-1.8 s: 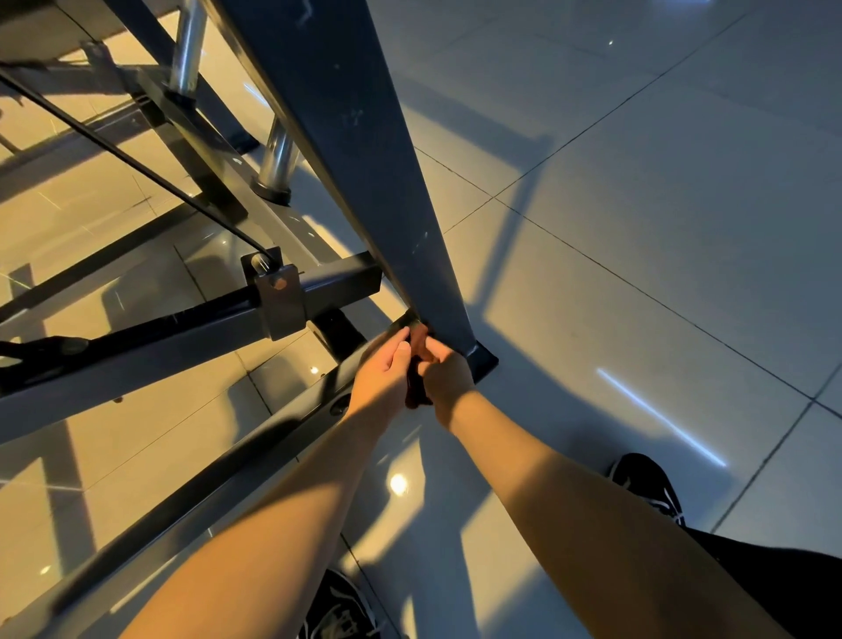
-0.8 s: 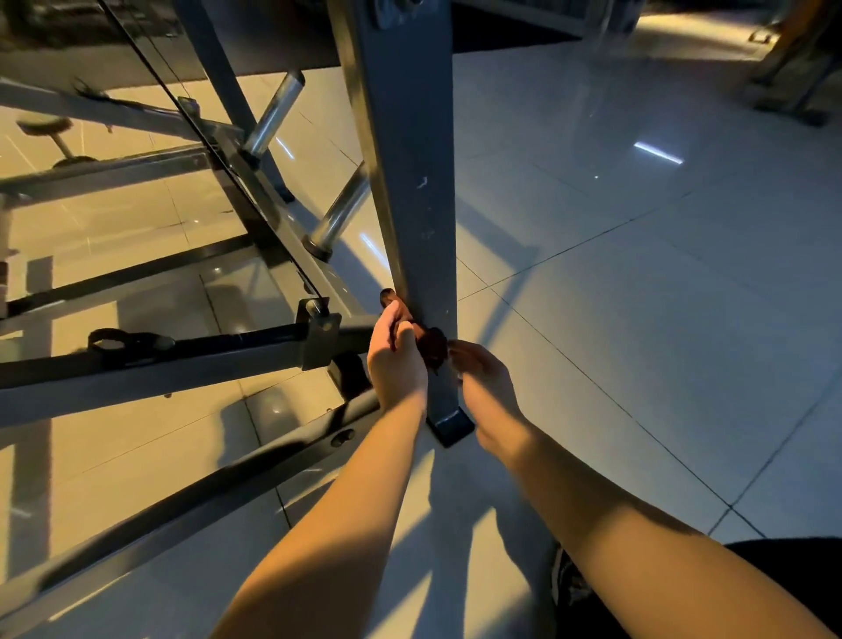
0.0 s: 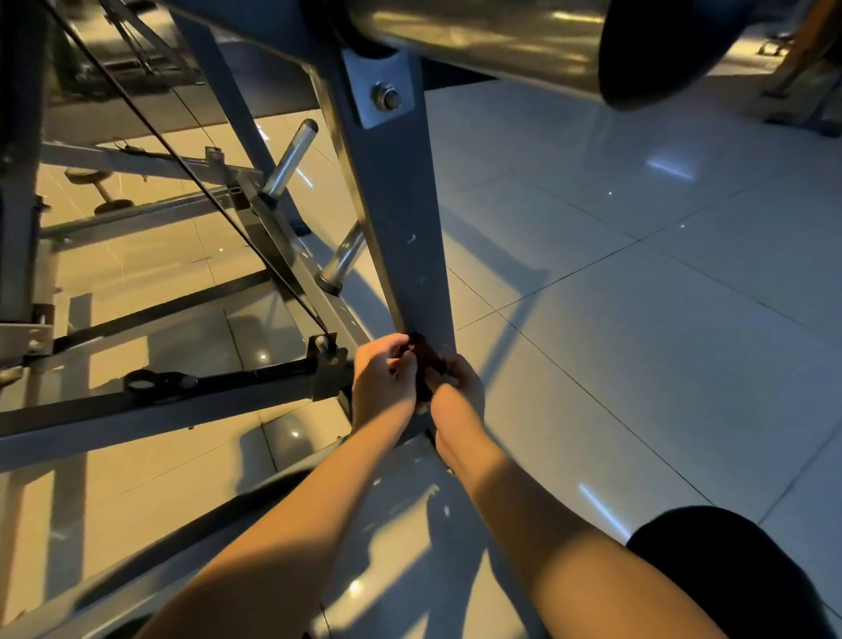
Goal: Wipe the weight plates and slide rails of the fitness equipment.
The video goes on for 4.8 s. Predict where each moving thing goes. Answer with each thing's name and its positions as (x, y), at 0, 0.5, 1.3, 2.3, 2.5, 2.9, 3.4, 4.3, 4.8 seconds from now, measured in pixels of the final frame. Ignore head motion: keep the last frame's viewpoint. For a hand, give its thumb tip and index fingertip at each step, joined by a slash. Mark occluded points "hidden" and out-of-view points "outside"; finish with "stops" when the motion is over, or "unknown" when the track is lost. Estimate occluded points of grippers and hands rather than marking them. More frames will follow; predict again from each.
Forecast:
dark reddish-brown cloth: (421, 362) (435, 374) (450, 337) (432, 341) (437, 365) (437, 360) (424, 305) (414, 256) (416, 269)
left hand: (403, 352)/(406, 337) (403, 358)/(404, 338) (403, 350)/(416, 356) (409, 350)/(410, 339) (416, 362)/(410, 343) (408, 350)/(401, 333) (394, 316)/(390, 293) (371, 287)/(378, 267) (370, 281)/(379, 261)
right hand: (428, 376)/(426, 360) (440, 384)/(438, 373) (424, 350)/(424, 333) (424, 344)/(425, 330) (438, 370)/(439, 355) (436, 362)/(438, 348) (418, 316)/(419, 299) (399, 271)/(404, 245) (405, 281)/(404, 256)

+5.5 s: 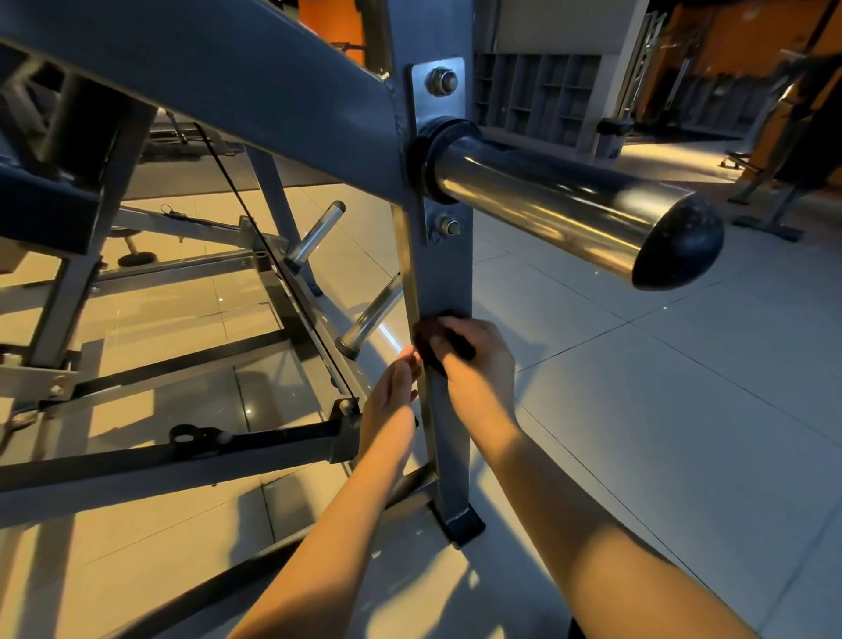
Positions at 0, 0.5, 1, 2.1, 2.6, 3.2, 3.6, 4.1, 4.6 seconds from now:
dark reddish-brown cloth: (441, 341) (448, 336) (423, 383) (209, 326) outside outside outside outside outside
left hand: (405, 362)/(413, 347) (415, 368)/(422, 354) (415, 383)/(411, 356) (134, 161)/(175, 226) outside outside outside outside outside
right hand: (437, 341)/(435, 320) (445, 339)/(446, 319) (439, 373)/(437, 357) (249, 194)/(220, 217) outside outside outside outside outside

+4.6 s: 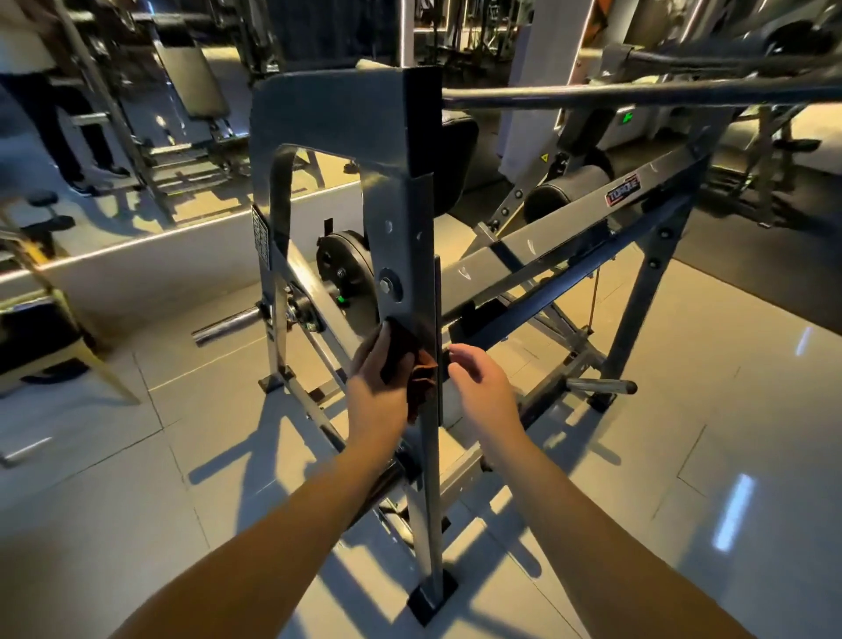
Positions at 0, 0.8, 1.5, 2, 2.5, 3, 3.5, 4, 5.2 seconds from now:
dark reddish-brown cloth: (408, 362) (436, 393) (426, 361) (411, 299) (398, 254) (397, 251) (390, 258) (381, 239) (413, 237)
left hand: (408, 362)/(391, 338) (429, 393)/(428, 387) (422, 354)/(403, 344) (403, 292)/(380, 264) (397, 261)/(384, 227) (407, 260)/(390, 219) (401, 268)/(381, 223) (388, 246)/(367, 204) (437, 250)/(419, 215)
right hand: (455, 365)/(446, 350) (449, 367)/(430, 357) (455, 364)/(440, 352) (449, 285)/(441, 261) (437, 241)/(425, 224) (434, 244)/(426, 225) (434, 252)/(427, 233) (433, 255)/(426, 234) (455, 262)/(437, 237)

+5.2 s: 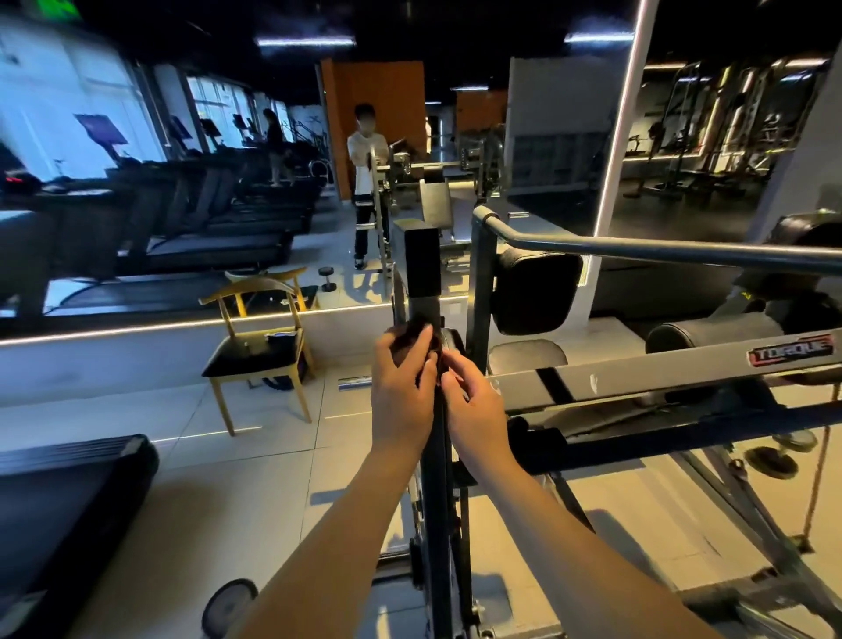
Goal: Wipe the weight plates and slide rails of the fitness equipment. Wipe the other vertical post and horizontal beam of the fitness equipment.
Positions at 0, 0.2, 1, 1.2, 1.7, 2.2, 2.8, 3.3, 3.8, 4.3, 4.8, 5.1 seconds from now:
dark reddish-brown cloth: (412, 343) (412, 367) (424, 351) (423, 381) (436, 382) (439, 414) (463, 496) (430, 436) (450, 515) (439, 559) (440, 581) (464, 599)
left hand: (430, 358)/(424, 328) (429, 381)/(422, 351) (443, 366)/(437, 332) (440, 399)/(434, 367) (461, 386)/(437, 362) (457, 424)/(440, 392) (437, 488)/(451, 474) (411, 487)/(426, 475) (411, 530)/(414, 510) (410, 544)/(424, 548) (417, 581)/(433, 581) (403, 605)/(412, 622)
right hand: (447, 372)/(441, 348) (448, 372)/(440, 350) (464, 360)/(450, 343) (464, 371)/(449, 355) (464, 378)/(445, 367) (464, 401)/(447, 389) (457, 498)/(452, 471) (431, 442)/(430, 423) (449, 523)/(446, 511) (431, 562)/(435, 555) (441, 580)/(440, 572) (470, 596)/(470, 591)

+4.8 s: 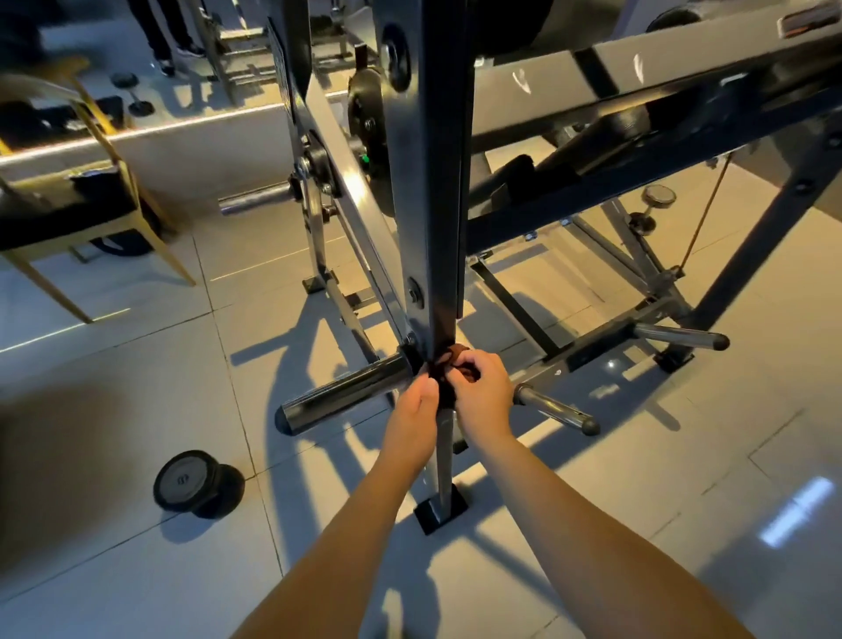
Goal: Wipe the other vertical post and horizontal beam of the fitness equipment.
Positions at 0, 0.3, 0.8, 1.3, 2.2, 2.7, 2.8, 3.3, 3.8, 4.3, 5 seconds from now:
dark reddish-brown cloth: (451, 370) (480, 378) (456, 407) (454, 431) (448, 442) (440, 432) (438, 433) (433, 439) (425, 474) (426, 466) (442, 498)
left hand: (431, 377)/(448, 371) (414, 405)/(427, 416) (436, 433)/(445, 425) (436, 451)/(442, 433) (442, 473)/(451, 459) (432, 470)/(444, 462) (429, 469)/(433, 450) (423, 466)/(423, 447) (419, 471)/(409, 457) (433, 468)/(433, 457) (450, 496)/(455, 491)
right hand: (451, 369)/(449, 361) (485, 373)/(486, 369) (452, 402)/(453, 401) (450, 430)/(451, 423) (452, 443)/(445, 434) (447, 442)/(441, 427) (442, 443)/(436, 429) (439, 451)/(433, 436) (444, 471)/(432, 468) (459, 460)/(451, 455) (460, 486)/(451, 480)

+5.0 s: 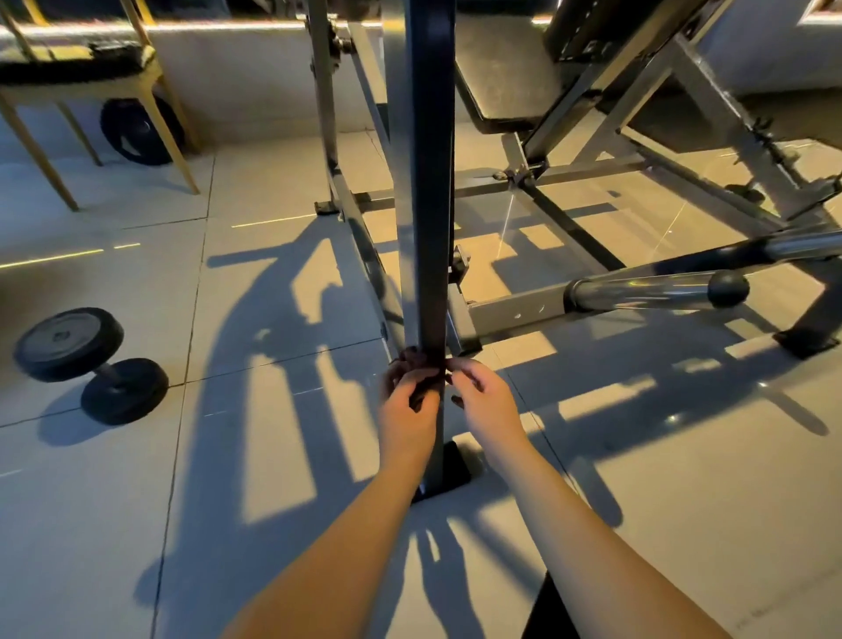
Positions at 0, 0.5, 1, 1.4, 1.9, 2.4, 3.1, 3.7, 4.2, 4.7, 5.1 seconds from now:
dark reddish-brown cloth: (420, 379) (420, 410) (439, 445) (444, 395) (448, 404) (444, 407) (448, 425) (457, 393) (462, 347) outside hidden
left hand: (436, 384)/(446, 366) (421, 417)/(437, 406) (430, 447)/(427, 417) (422, 424)/(429, 405) (416, 420)/(425, 404) (414, 421)/(420, 401) (430, 425)/(424, 399) (441, 389)/(435, 361) (433, 360)/(424, 333) outside/(565, 11) unknown
right hand: (457, 373)/(442, 362) (447, 398)/(436, 385) (453, 437)/(445, 422) (437, 399)/(432, 388) (441, 401)/(439, 389) (437, 400)/(436, 391) (441, 427)/(439, 416) (447, 383)/(444, 370) (456, 343)/(450, 327) outside unknown

